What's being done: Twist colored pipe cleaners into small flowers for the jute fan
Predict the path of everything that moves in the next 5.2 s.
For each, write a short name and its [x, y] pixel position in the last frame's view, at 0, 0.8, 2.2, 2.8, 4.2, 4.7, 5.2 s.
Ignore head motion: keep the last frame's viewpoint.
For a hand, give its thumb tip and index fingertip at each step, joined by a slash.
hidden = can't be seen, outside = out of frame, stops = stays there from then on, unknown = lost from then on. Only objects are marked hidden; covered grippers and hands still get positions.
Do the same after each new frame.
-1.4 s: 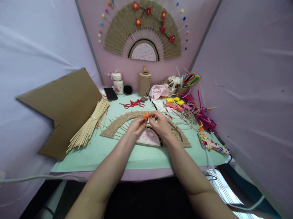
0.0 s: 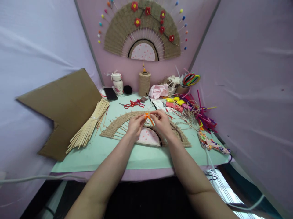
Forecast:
orange pipe cleaner: [147, 116] [147, 114] [147, 114] [148, 113] [149, 122] stops
left hand: [146, 115]/[145, 115] [146, 115]/[143, 112] [148, 116]/[146, 114] [150, 117]/[149, 112] [150, 121]/[148, 120] [152, 123]/[152, 122] [152, 120]/[151, 120]
right hand: [151, 115]/[150, 115] [153, 113]/[152, 116] [149, 116]/[149, 118] [150, 115]/[150, 117] [150, 120]/[152, 123] [152, 121]/[153, 124] [154, 121]/[153, 123]

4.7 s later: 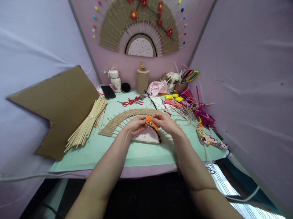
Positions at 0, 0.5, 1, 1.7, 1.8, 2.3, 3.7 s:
right hand: [150, 119]/[151, 122] [152, 118]/[151, 120] [152, 117]/[151, 119] [153, 118]/[153, 120] [153, 118]/[152, 120] [156, 122]/[155, 124] [152, 117]/[153, 121]

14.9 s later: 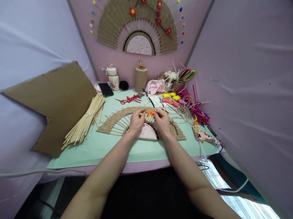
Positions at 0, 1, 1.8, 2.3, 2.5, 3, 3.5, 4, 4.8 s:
orange pipe cleaner: [151, 113] [148, 112] [148, 112] [149, 114] [146, 111] [145, 110] [147, 109] [146, 110] [149, 112]
right hand: [154, 112]/[151, 112] [151, 116]/[151, 112] [154, 113]/[154, 110] [153, 113]/[152, 113] [153, 112]/[151, 111] [148, 116]/[147, 115] [149, 115]/[148, 115] [149, 115]/[148, 116] [151, 113]/[150, 114]

